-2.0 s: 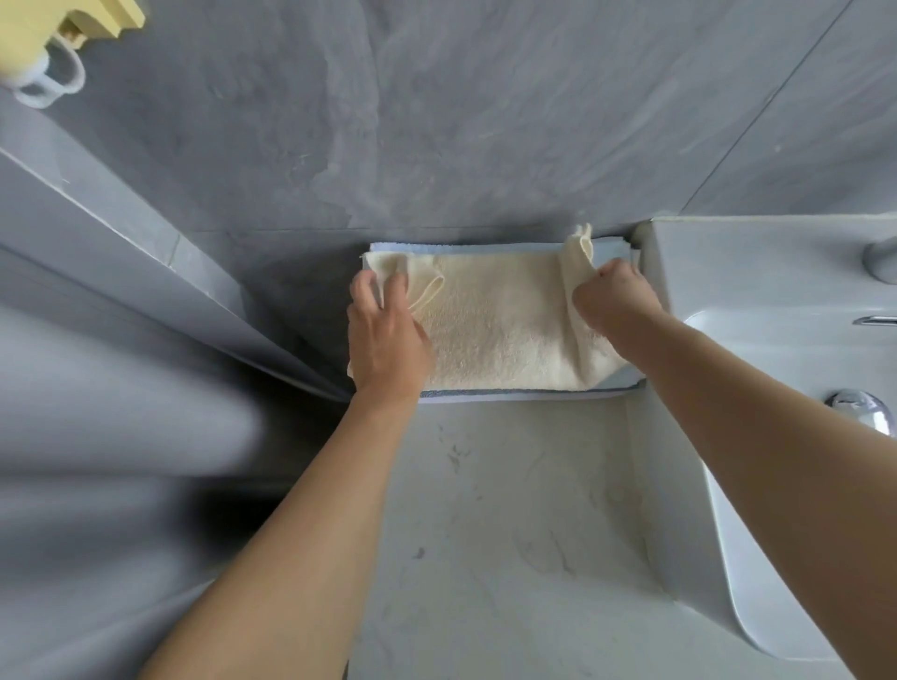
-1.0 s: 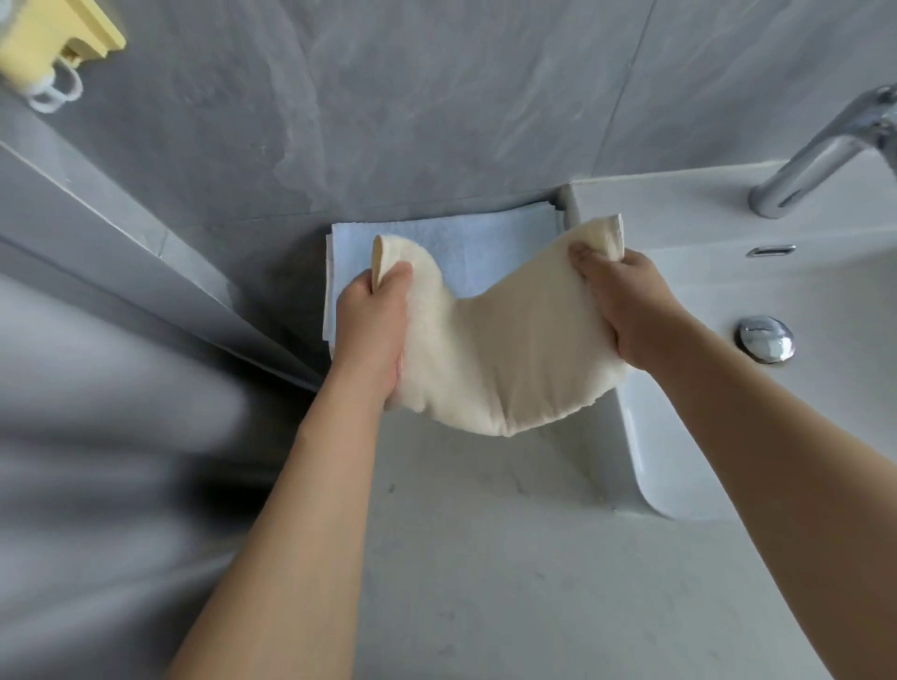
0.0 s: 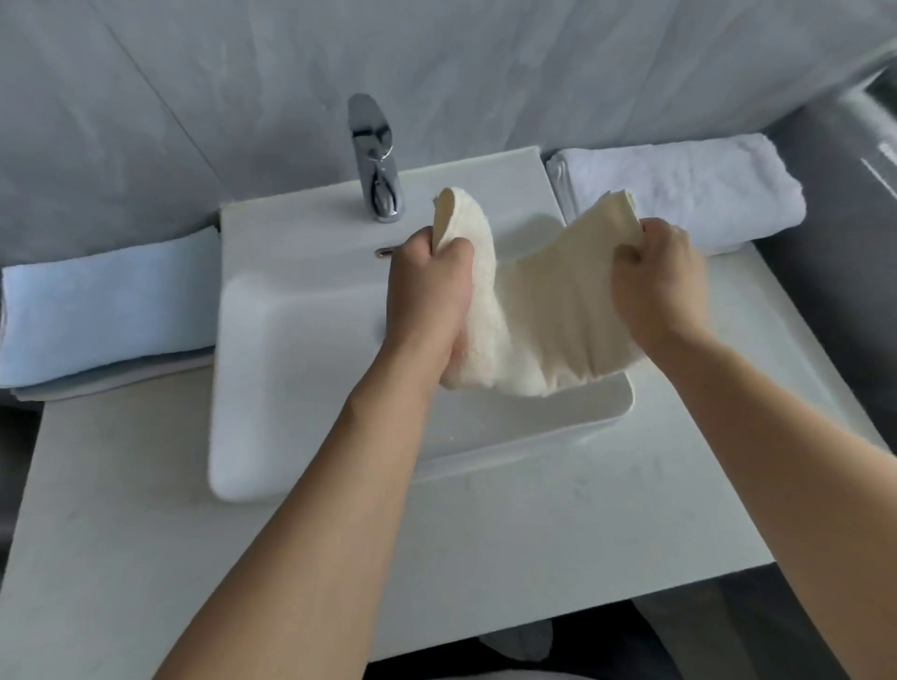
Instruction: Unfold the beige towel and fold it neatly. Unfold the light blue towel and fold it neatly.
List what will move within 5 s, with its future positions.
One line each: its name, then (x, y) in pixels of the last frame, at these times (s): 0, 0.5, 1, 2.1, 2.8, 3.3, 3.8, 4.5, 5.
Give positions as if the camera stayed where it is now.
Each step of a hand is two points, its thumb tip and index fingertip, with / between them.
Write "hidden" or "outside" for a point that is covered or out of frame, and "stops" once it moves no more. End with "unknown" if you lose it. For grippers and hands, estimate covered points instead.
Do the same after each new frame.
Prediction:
beige towel: (540, 315) (698, 204) (666, 186) (655, 174) stops
light blue towel: (112, 308) (112, 308) (112, 308) (112, 308) (112, 308) (112, 308) (112, 308) (131, 299) (89, 287)
left hand: (458, 252)/(463, 263) (608, 145)/(613, 157) (575, 141)/(559, 149) (616, 180)/(587, 147) (399, 335)/(375, 299) (176, 393)/(152, 363) (25, 395)/(34, 390) (7, 345)/(14, 346) outside
right hand: (643, 256)/(636, 259) (837, 151)/(828, 144) (787, 137)/(782, 132) (708, 179)/(716, 146) (472, 327)/(468, 280) (266, 377)/(259, 330) (114, 359)/(129, 340) (176, 302)/(163, 301) (141, 273)/(124, 274)

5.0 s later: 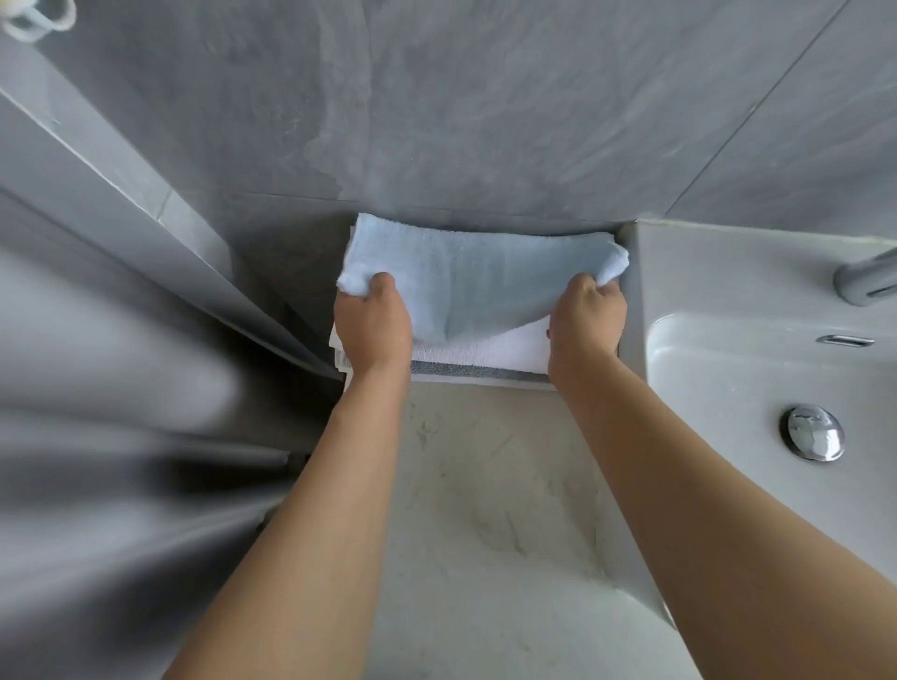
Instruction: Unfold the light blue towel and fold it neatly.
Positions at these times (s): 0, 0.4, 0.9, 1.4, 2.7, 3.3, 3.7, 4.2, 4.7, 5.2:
light blue towel: (479, 280) (547, 405) outside outside outside stops
left hand: (381, 285)/(388, 266) (456, 367)/(459, 324) outside outside outside outside outside (849, 488)/(803, 451) (494, 443)/(465, 413) (365, 345)/(352, 343)
right hand: (582, 296)/(566, 292) (680, 371)/(657, 370) outside outside outside outside outside outside (671, 435)/(664, 391) (541, 357)/(533, 361)

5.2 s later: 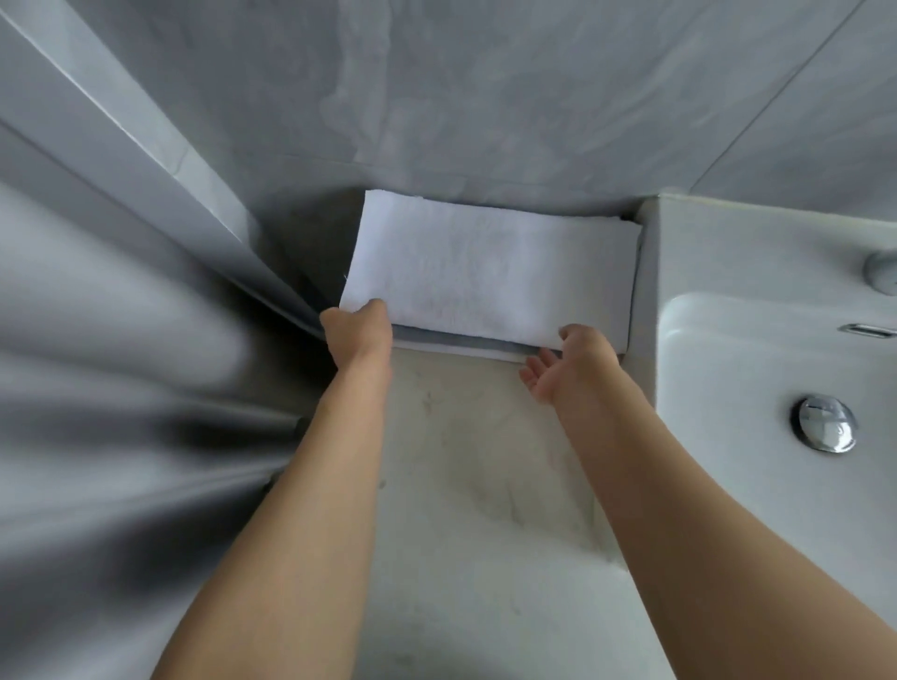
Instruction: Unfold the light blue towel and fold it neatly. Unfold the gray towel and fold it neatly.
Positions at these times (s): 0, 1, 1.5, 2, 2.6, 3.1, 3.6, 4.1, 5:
white towel: (493, 271) (503, 270) (542, 313) (863, 502) outside outside outside outside outside
left hand: (375, 311)/(362, 309) (419, 246)/(406, 224) (450, 317)/(469, 303) (894, 533)/outside outside outside outside outside outside/(896, 436)
right hand: (550, 333)/(542, 336) (584, 262)/(582, 255) (690, 312)/(672, 274) outside outside outside outside outside outside

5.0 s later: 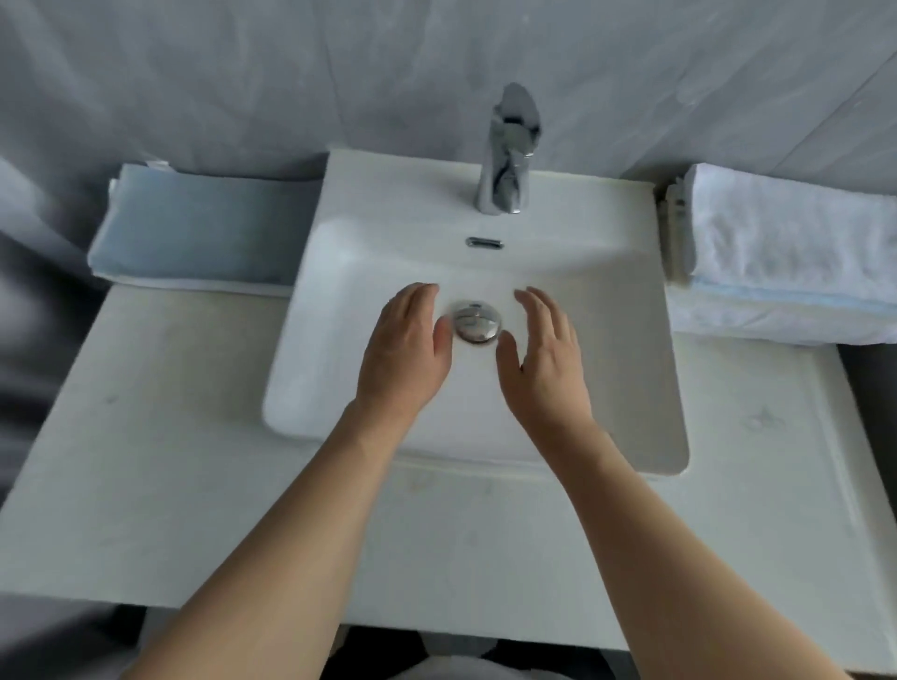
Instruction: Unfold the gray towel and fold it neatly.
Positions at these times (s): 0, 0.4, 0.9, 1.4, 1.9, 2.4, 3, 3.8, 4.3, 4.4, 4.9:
gray towel: (206, 227) (206, 227) (206, 227) (278, 248) (260, 251) (250, 244) (320, 321) (589, 366) (814, 253) (840, 225) (802, 235)
left hand: (441, 318)/(429, 289) (250, 321)/(238, 293) (106, 268)/(108, 272) (103, 245)/(97, 246) (134, 217)/(132, 216) (124, 194)/(131, 192) (185, 222)/(182, 222) (571, 285)/(578, 291) (791, 186)/(822, 173) (799, 161)/(828, 145) (709, 195)/(706, 203)
right hand: (509, 336)/(518, 298) (303, 313)/(305, 275) (232, 268)/(226, 267) (268, 258)/(269, 253) (268, 235)/(286, 233) (260, 211)/(265, 212) (323, 240)/(335, 277) (699, 320)/(703, 358) outside outside outside

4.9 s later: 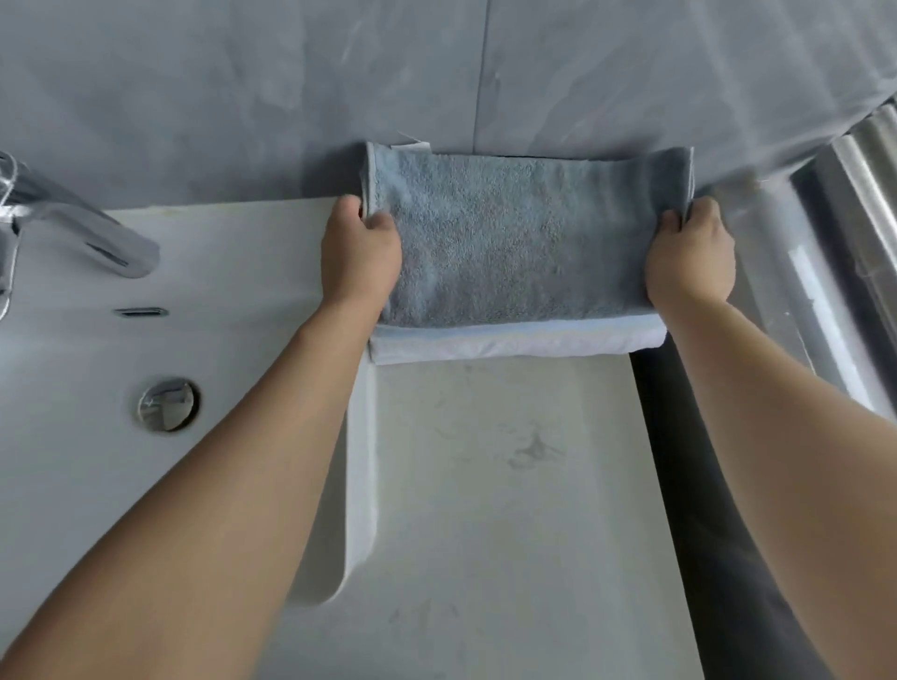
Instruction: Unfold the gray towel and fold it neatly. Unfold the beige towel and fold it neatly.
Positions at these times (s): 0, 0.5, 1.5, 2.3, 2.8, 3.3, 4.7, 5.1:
beige towel: outside outside outside outside outside outside outside (14, 563)
left hand: (374, 215)/(378, 225) (437, 245)/(416, 192) outside outside outside outside outside outside
right hand: (682, 213)/(682, 226) (598, 232)/(622, 197) (62, 499)/(74, 442) outside outside outside outside outside/(16, 541)

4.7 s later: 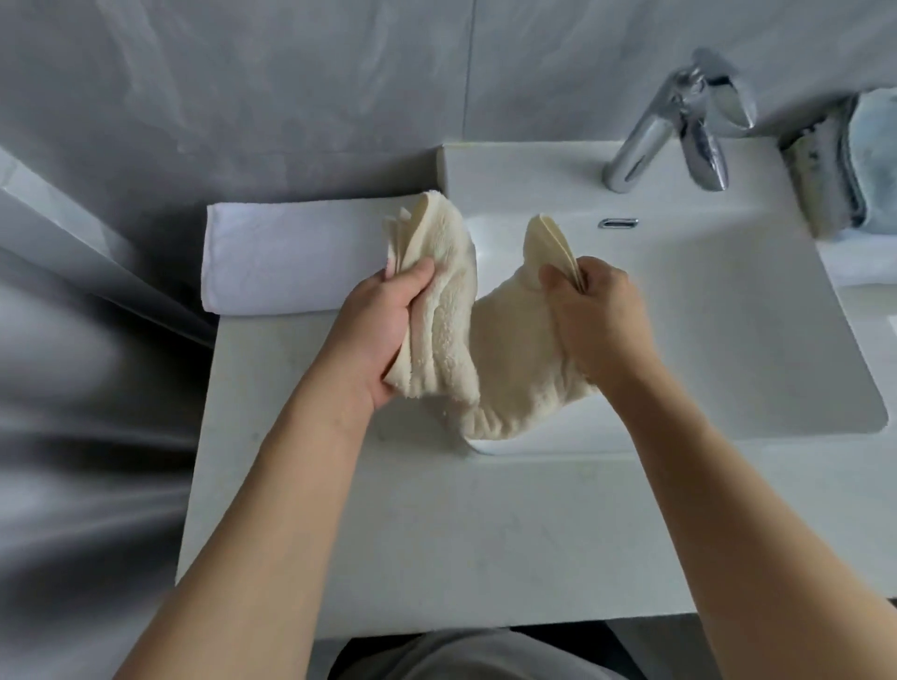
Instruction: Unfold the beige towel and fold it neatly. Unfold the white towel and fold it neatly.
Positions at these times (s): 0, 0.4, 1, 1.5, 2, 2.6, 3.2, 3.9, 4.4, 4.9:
beige towel: (491, 344) (675, 382) (861, 274) outside outside (893, 175) (893, 175) (893, 175) hidden hidden
left hand: (431, 263)/(447, 269) (643, 312)/(654, 314) outside outside (880, 127)/(871, 144) outside (863, 221)/(826, 188) (559, 327)/(537, 301) (289, 330)/(270, 308) (233, 267)/(202, 266)
right hand: (552, 268)/(572, 305) (782, 310)/(778, 339) outside outside outside outside outside (635, 340)/(628, 306) (388, 325)/(379, 309) (378, 303)/(398, 299)

